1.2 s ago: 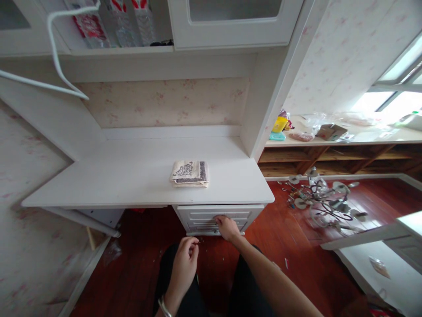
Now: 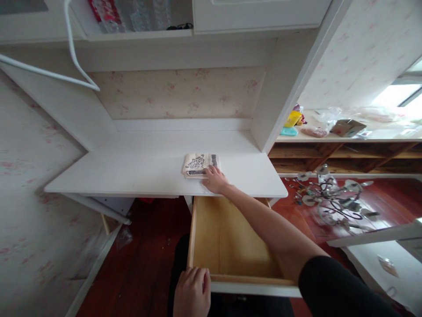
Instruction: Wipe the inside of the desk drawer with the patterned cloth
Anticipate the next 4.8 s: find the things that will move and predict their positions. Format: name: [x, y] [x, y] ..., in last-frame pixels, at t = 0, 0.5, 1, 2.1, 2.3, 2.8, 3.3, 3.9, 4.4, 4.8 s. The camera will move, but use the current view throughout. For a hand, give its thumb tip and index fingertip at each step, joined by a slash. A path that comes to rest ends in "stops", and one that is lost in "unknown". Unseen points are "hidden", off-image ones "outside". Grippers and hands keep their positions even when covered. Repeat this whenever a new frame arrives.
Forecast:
cream patterned cloth: [201, 166] [209, 178] [214, 227] [215, 214] [215, 211] [242, 212] [245, 227] [249, 249] [251, 260] [217, 255]
left hand: [205, 271]/[207, 281] [205, 268]/[207, 276] [206, 265]/[208, 273] [207, 270]/[208, 272] [206, 270]/[208, 271] [208, 270]/[209, 274] [207, 268]/[208, 277] [207, 270]/[208, 280] [207, 282]/[208, 294] [206, 283]/[209, 292]
right hand: [204, 182]/[205, 170] [216, 189]/[208, 179] [224, 237]/[213, 226] [204, 213]/[204, 204] [209, 207]/[207, 200] [241, 209]/[238, 201] unknown

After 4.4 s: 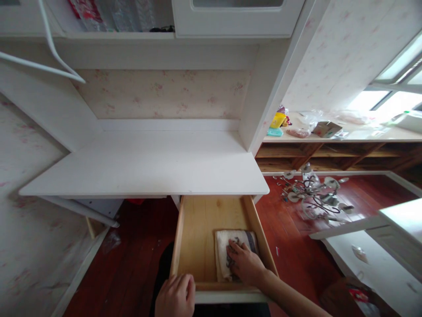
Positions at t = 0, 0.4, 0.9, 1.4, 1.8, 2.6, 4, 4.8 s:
cream patterned cloth: [235, 254] [203, 252] [202, 216] [229, 215] [237, 250] [199, 235] [236, 254] [200, 218]
right hand: [235, 268]/[226, 249] [194, 266]/[192, 245] [195, 220]/[195, 208] [231, 220]/[225, 207] [236, 257]/[231, 243] [187, 250]/[190, 225] [236, 277]/[231, 249] [196, 231]/[193, 215]

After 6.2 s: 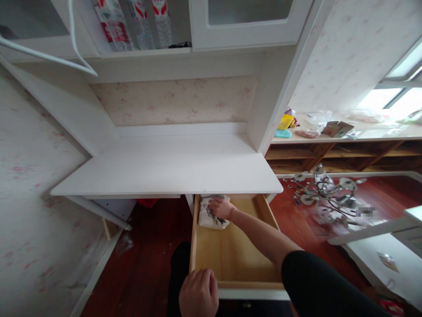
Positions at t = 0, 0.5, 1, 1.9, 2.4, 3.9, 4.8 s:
cream patterned cloth: [214, 211] [256, 214] [268, 265] [254, 237] [242, 247] [189, 245] [184, 274]
left hand: [209, 273]/[211, 281] [210, 273]/[212, 279] [212, 274]/[213, 281] [212, 280]/[213, 286] [211, 280]/[213, 285] [208, 287]/[212, 290] [174, 304]/[171, 298]
right hand: [212, 212]/[211, 213] [257, 214]/[257, 217] [280, 279]/[276, 277] [261, 236]/[255, 231] [241, 252]/[234, 248] [195, 252]/[183, 241] [191, 288]/[188, 278]

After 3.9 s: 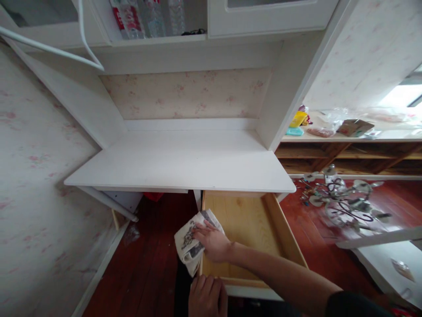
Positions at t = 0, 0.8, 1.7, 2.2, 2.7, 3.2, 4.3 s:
cream patterned cloth: [198, 240] [193, 268] [301, 257] [278, 230] [267, 208] [296, 273] [196, 260]
left hand: [218, 283]/[222, 286] [185, 297]/[182, 291] [210, 263]/[210, 254] [211, 263]/[211, 253] [210, 261]/[210, 254] [212, 258]/[210, 250] [192, 289]/[194, 279]
right hand: [204, 247]/[192, 236] [201, 282]/[198, 272] [331, 266]/[305, 255] [286, 237]/[271, 230] [275, 214]/[262, 206] [315, 283]/[296, 274] [204, 272]/[192, 255]

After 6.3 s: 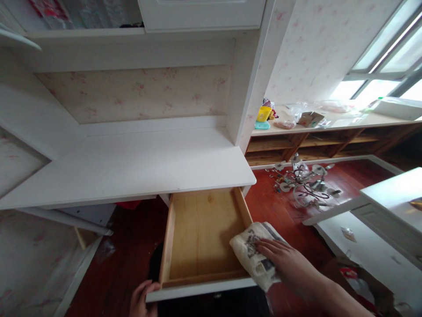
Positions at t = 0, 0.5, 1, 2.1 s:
cream patterned cloth: [259, 252] [239, 201] [245, 227] [187, 254]
wooden desk drawer with white front: hidden hidden [211, 240] [207, 221]
right hand: [278, 266]/[253, 249] [240, 205]/[232, 200] [258, 231]/[243, 219] [190, 269]/[178, 257]

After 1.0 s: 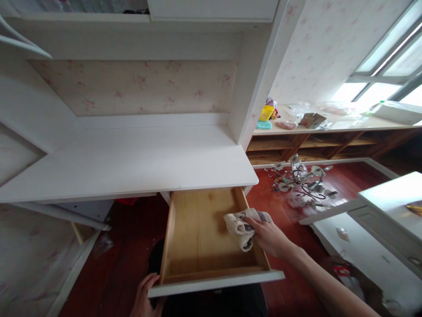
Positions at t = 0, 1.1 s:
cream patterned cloth: [247, 227] [189, 254]
wooden desk drawer with white front: [212, 239] [209, 220]
left hand: [163, 289]/[157, 277] [167, 255]/[164, 243]
right hand: [260, 232]/[244, 219] [192, 269]/[180, 257]

